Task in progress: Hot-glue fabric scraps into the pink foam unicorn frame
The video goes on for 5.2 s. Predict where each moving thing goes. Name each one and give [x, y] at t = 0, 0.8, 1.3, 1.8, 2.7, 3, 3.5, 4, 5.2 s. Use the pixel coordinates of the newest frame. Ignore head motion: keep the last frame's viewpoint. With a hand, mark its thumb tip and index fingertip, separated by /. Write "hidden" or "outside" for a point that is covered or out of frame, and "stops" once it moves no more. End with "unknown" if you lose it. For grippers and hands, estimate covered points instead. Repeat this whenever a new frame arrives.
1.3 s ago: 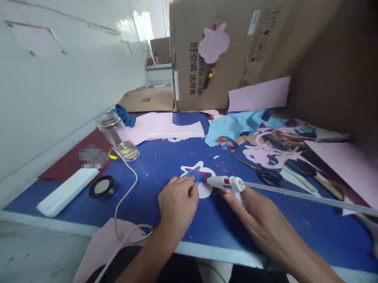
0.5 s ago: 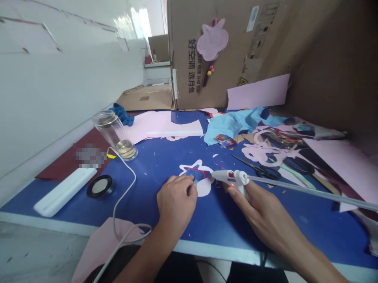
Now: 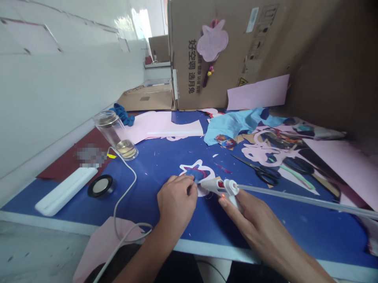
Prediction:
white hot glue gun: [223, 188] [239, 193] [266, 184] [264, 175] [262, 185] stops
small brown cardboard square: hidden [220, 187] [220, 187] [220, 187] [220, 187] [216, 182] [223, 211] stops
right hand: [222, 198]/[222, 206] [234, 205]/[233, 211] [258, 190]/[260, 206] [257, 179]/[252, 184] [282, 211]/[266, 204] [238, 204]/[211, 197] [221, 199]/[201, 182] [220, 209]/[208, 173] [216, 196]/[202, 173]

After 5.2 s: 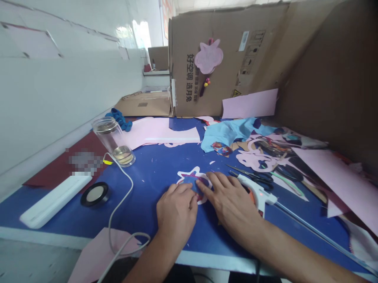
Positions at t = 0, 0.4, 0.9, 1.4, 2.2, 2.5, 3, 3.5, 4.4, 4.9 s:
left hand: [192, 196]/[198, 199] [192, 195]/[198, 199] [190, 197]/[197, 199] [188, 197]/[197, 196] [189, 198]/[198, 200] [191, 200]/[200, 199] [197, 209]/[199, 194] [199, 212]/[199, 194] stops
right hand: [214, 204]/[200, 180] [216, 204]/[201, 178] [210, 202]/[197, 190] [211, 206]/[195, 194] [216, 204]/[199, 181] [217, 207]/[201, 179] [215, 210]/[202, 180] [215, 202]/[201, 186] [215, 203]/[195, 176] [228, 197]/[207, 181]

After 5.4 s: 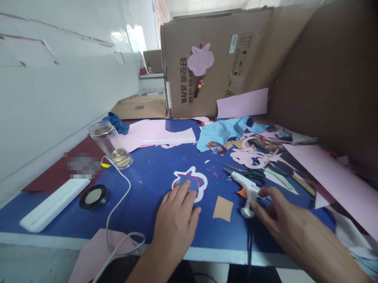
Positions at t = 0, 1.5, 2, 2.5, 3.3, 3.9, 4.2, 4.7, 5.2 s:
white hot glue gun: [250, 190] [259, 194] [274, 193] [269, 182] [257, 178] [221, 162] [216, 160] [216, 160] [208, 160]
left hand: [194, 205]/[198, 195] [261, 248]/[257, 233] [268, 246]/[258, 222] [181, 186]/[189, 178] [178, 193]/[190, 190] [182, 195]/[195, 191] [187, 193]/[196, 192] [189, 192]/[195, 191] [190, 192]/[195, 193]
right hand: [252, 203]/[258, 199] [255, 216]/[265, 217] [260, 207]/[259, 224] [259, 188]/[255, 205] [248, 186]/[246, 201] [218, 166]/[210, 172] [214, 163]/[208, 171] [213, 161]/[209, 170] [204, 162]/[203, 170]

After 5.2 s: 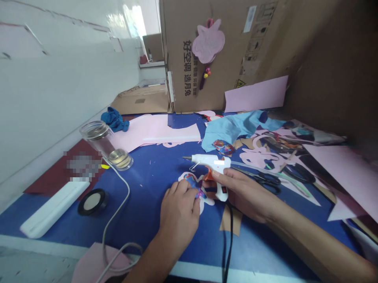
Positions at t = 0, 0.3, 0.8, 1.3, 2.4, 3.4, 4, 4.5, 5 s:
white hot glue gun: [216, 167] [214, 167] [213, 165] [214, 164] [211, 164] [242, 191] [226, 189] [219, 188] [219, 188]
right hand: [210, 171]/[209, 176] [208, 171]/[206, 177] [209, 168]/[207, 176] [211, 166]/[206, 174] [208, 168]/[201, 175] [239, 199]/[251, 221] [224, 196]/[222, 203] [221, 197]/[223, 207] [221, 198]/[223, 207]

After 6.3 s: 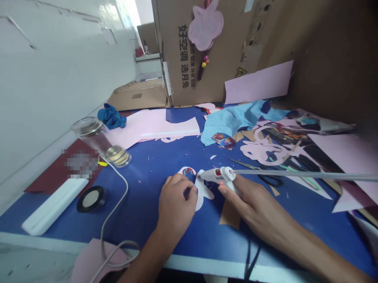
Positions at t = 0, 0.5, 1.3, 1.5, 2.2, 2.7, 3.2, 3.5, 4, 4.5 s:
white hot glue gun: [222, 177] [219, 180] [228, 190] [231, 190] [256, 186] [259, 184] [259, 184] [259, 184] [262, 184] [264, 184]
left hand: [190, 187]/[196, 193] [190, 187]/[195, 193] [191, 187]/[195, 193] [191, 187]/[195, 192] [192, 189]/[200, 192] [196, 196]/[204, 192] [206, 211]/[209, 192] [207, 208]/[209, 190] [207, 201]/[210, 185] [200, 194]/[206, 173]
right hand: [220, 184]/[222, 194] [219, 188]/[219, 195] [228, 201]/[238, 218] [230, 200]/[242, 219] [251, 195]/[265, 217] [256, 192]/[262, 214] [256, 191]/[259, 212] [257, 191]/[260, 212] [260, 192]/[259, 211] [261, 191]/[260, 211]

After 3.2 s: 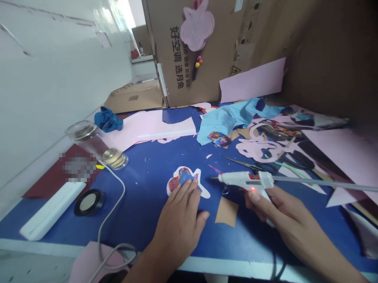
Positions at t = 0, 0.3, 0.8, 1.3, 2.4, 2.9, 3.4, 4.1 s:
left hand: [202, 210]/[205, 192] [203, 208]/[204, 189] [202, 200]/[205, 184] [195, 194]/[201, 173] [191, 197]/[198, 177] [194, 190]/[200, 175] [193, 199]/[202, 183] [191, 194]/[201, 176]

